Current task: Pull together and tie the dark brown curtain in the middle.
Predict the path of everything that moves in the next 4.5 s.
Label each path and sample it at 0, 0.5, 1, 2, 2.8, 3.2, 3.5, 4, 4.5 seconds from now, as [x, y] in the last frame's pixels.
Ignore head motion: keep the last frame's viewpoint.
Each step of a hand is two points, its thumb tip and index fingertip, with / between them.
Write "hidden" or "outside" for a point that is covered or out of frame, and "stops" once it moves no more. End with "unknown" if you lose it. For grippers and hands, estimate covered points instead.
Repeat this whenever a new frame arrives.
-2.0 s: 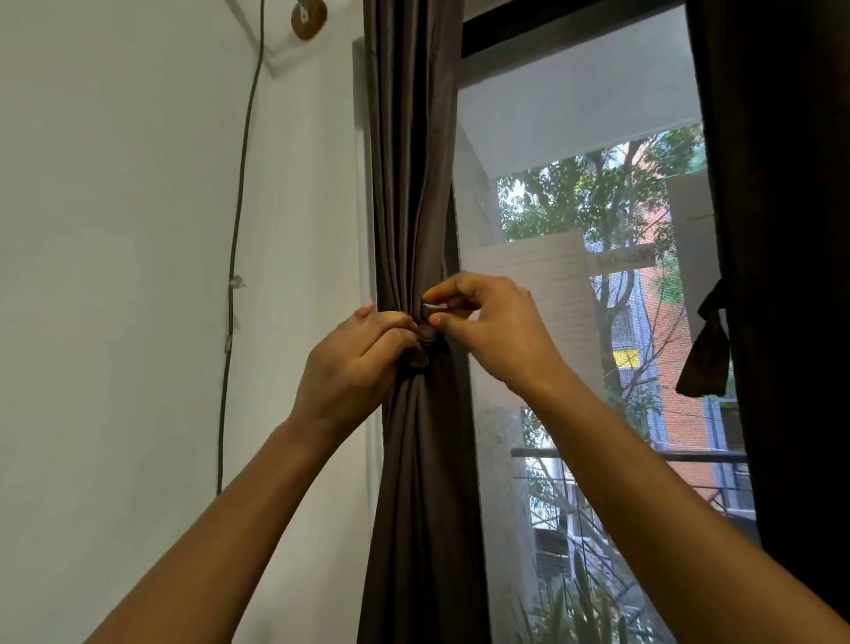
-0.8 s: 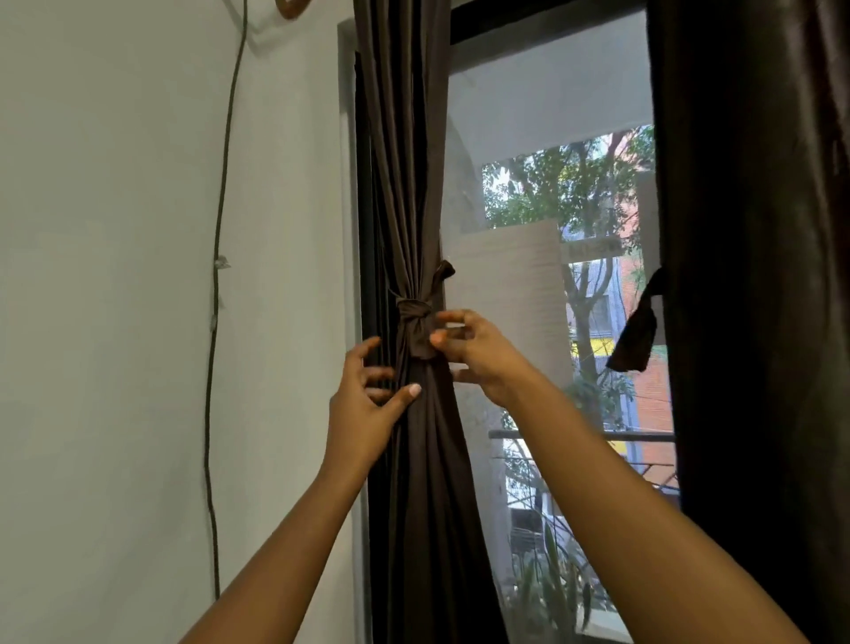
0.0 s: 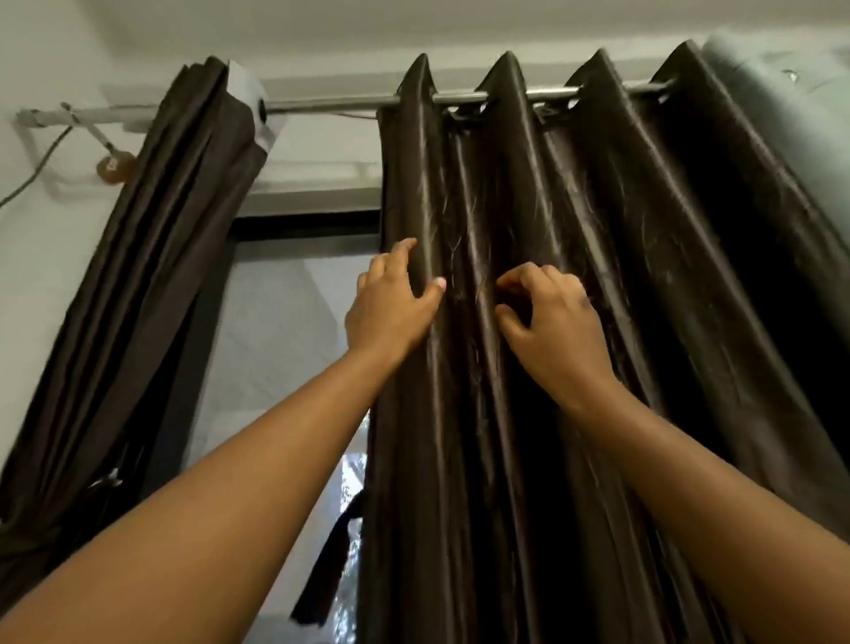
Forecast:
shiny dark brown curtain: [571, 332] [528, 310] [490, 328] [563, 330] [514, 348] [391, 351] [434, 370] [455, 450] [444, 548]
left hand: [443, 279]/[414, 234] [340, 257]/[346, 216] [375, 269]/[371, 212] [468, 281]/[465, 252] [445, 293]/[448, 253] [366, 285]/[375, 261] [427, 274]/[467, 294] [459, 512]/[445, 477] outside/[436, 612]
right hand: [498, 301]/[501, 279] [514, 277]/[544, 249] [501, 278]/[547, 245] [622, 281]/[725, 225] [518, 257]/[526, 239] [409, 276]/[387, 258] [494, 273]/[443, 288] [513, 485]/[463, 491] [463, 574]/[469, 543]

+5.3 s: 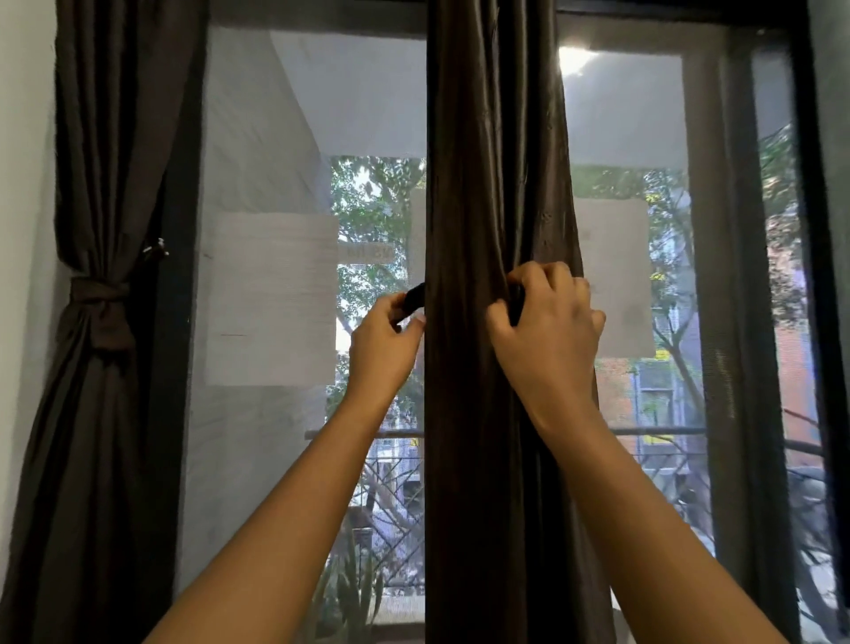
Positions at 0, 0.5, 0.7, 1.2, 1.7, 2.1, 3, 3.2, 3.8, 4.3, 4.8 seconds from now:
shiny dark brown curtain: [491, 319] [494, 307] [494, 294] [497, 280] [510, 270] [506, 291] [511, 280] [521, 279] [525, 291] [509, 302] [534, 278]
dark brown fabric tieback: [412, 300] [501, 234] stops
left hand: [425, 309]/[413, 291] [436, 320]/[437, 317] [440, 302]/[438, 292] [424, 279]/[425, 269] [431, 284]/[433, 273] [424, 278]/[414, 269] [455, 287]/[444, 280] [467, 288]/[459, 282] [477, 280]/[470, 287] [436, 288]/[426, 281] [497, 282]/[489, 273]
right hand: [501, 295]/[512, 277] [520, 310]/[523, 285] [491, 297]/[496, 284] [478, 297]/[472, 258] [446, 308]/[444, 263] [450, 324]/[446, 311] [487, 312]/[489, 276] [485, 310]/[487, 271] [476, 331]/[471, 295] [533, 327]/[535, 299] [518, 314]/[511, 270]

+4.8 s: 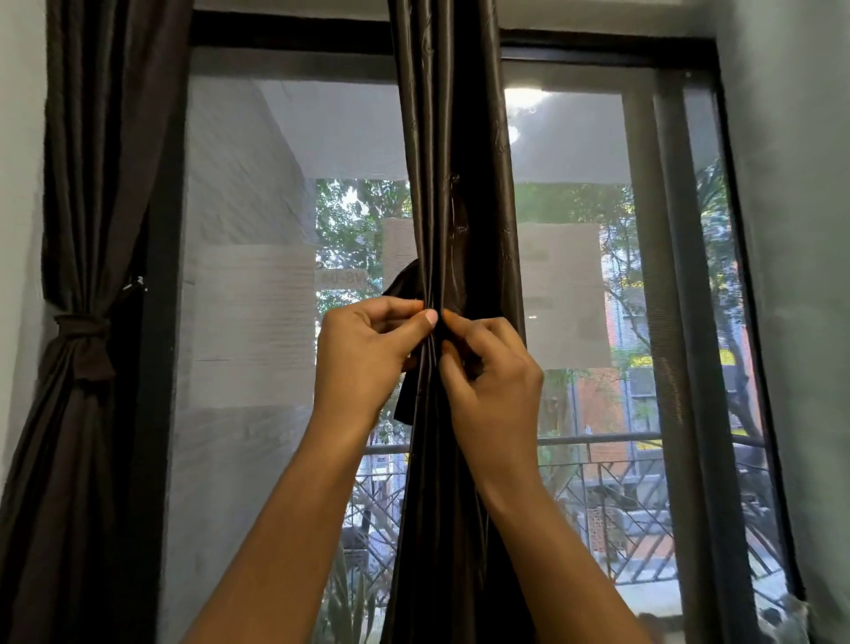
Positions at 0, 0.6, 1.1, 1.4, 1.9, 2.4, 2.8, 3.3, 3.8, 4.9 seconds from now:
shiny dark brown curtain: [462, 308] [485, 311] [483, 321] [465, 317] [481, 294] [476, 302] [473, 311] [449, 326] [467, 333] [484, 320]
left hand: [433, 312]/[426, 304] [466, 297]/[456, 307] [423, 307]/[414, 305] [411, 309]/[401, 304] [458, 309]/[449, 301] [444, 306]/[448, 302] [444, 294]/[436, 309] [421, 313]/[410, 303] [423, 315]/[411, 303] [469, 297]/[459, 310]
right hand: [449, 340]/[442, 303] [466, 360]/[458, 322] [515, 325]/[542, 284] [501, 325]/[501, 300] [484, 333]/[485, 294] [466, 328]/[461, 286] [445, 344]/[437, 320] [481, 341]/[479, 342] [513, 330]/[518, 325] [462, 337]/[455, 318]

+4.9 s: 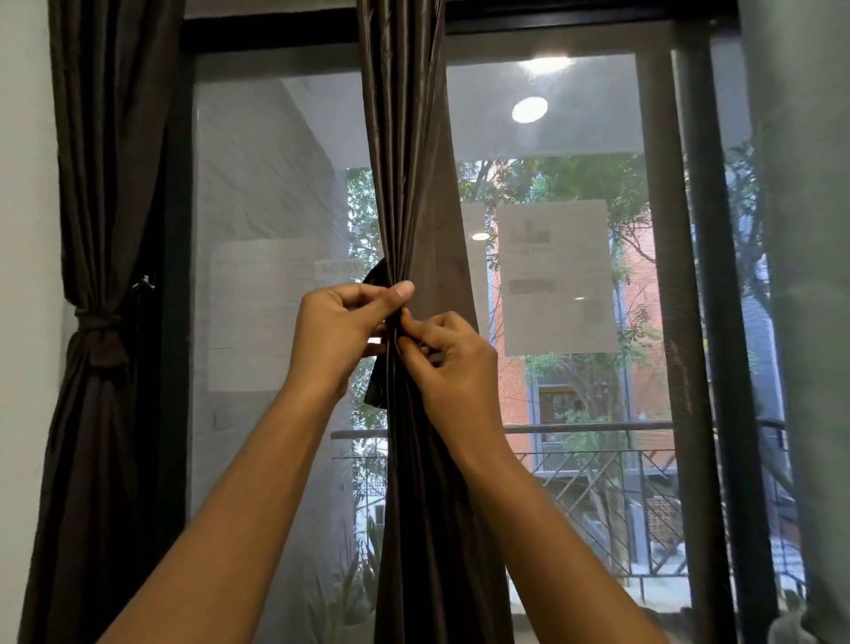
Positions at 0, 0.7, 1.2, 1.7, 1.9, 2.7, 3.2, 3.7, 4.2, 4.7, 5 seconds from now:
shiny dark brown curtain: [425, 308] [407, 323] [403, 318] [399, 308] [407, 308] [405, 321] [443, 314] [457, 312] [437, 320] [401, 309] [382, 308]
left hand: [409, 286]/[403, 299] [371, 298]/[362, 295] [391, 297]/[377, 288] [387, 290]/[390, 284] [386, 273]/[393, 291] [372, 308]/[365, 293] [441, 297]/[420, 291] [447, 298]/[438, 294] [427, 306]/[421, 289] [401, 284]/[395, 289] [372, 290]/[365, 292]
right hand: [400, 325]/[396, 307] [447, 312]/[454, 313] [410, 314]/[406, 296] [391, 309]/[396, 274] [392, 312]/[393, 292] [438, 318]/[443, 312] [452, 327]/[457, 313] [460, 319]/[459, 281] [438, 328]/[437, 297] [397, 332]/[391, 303] [427, 354]/[416, 341]

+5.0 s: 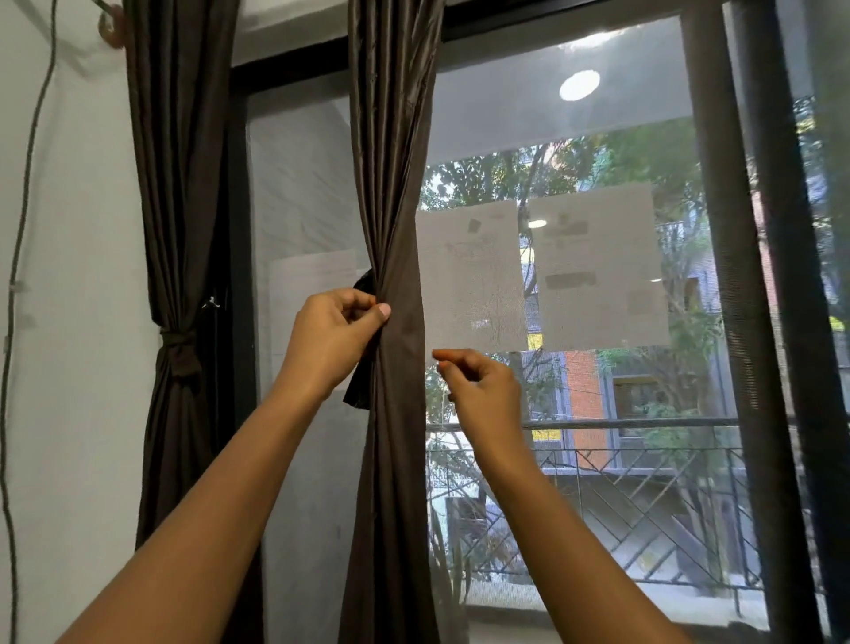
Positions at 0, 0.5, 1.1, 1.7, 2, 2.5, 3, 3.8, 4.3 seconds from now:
shiny dark brown curtain: [398, 319] [380, 316] [419, 301] [412, 297] [415, 296] [394, 295] [389, 306] [404, 297] [410, 293]
dark brown fabric tieback: [360, 376] [360, 376] [360, 376] [360, 376] [360, 376] [343, 377] [345, 320] [449, 296] [445, 281]
left hand: [387, 303]/[384, 304] [331, 299]/[335, 302] [404, 307]/[407, 302] [403, 291]/[401, 302] [398, 301]/[392, 294] [377, 300]/[373, 293] [368, 299]/[373, 297] [383, 297]/[379, 294] [388, 260]/[384, 249]
right hand: [444, 360]/[434, 347] [427, 318]/[432, 318] [416, 319]/[415, 294] [443, 325]/[423, 300] [419, 318]/[424, 322] [398, 321]/[376, 314] [409, 340]/[386, 351] [462, 289]/[457, 289] [436, 284]/[443, 278]

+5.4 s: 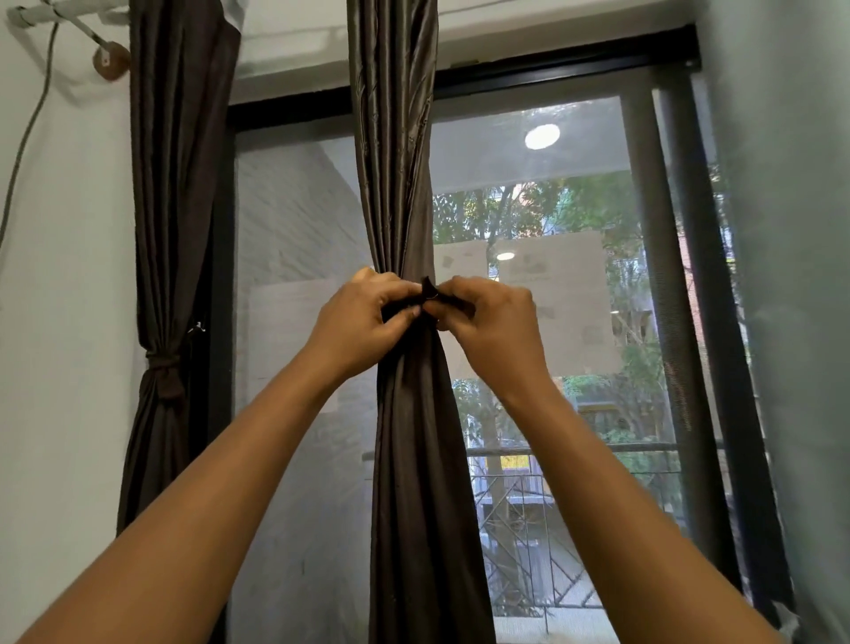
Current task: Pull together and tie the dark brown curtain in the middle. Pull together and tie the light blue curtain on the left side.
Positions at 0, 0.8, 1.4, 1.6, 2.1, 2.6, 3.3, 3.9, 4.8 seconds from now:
shiny dark brown curtain: [409, 332] [421, 324] [415, 322] [413, 322] [412, 320] [412, 326] [414, 324] [401, 351] [477, 246]
dark brown fabric tieback: [422, 299] [430, 302] [427, 324] [427, 317] [426, 331] [420, 326] [420, 321] [406, 326] [406, 326]
left hand: [426, 304]/[431, 292] [427, 301]/[438, 297] [422, 320]/[426, 304] [419, 318]/[423, 305] [410, 337]/[423, 324] [415, 336]/[413, 328] [422, 363]/[418, 356] [406, 414]/[393, 380] [763, 255]/[749, 218]
right hand: [430, 298]/[429, 292] [441, 330]/[445, 319] [434, 315]/[442, 307] [435, 309]/[443, 304] [434, 317]/[426, 300] [431, 312]/[428, 309] [435, 277]/[435, 274] [420, 375]/[414, 371] outside

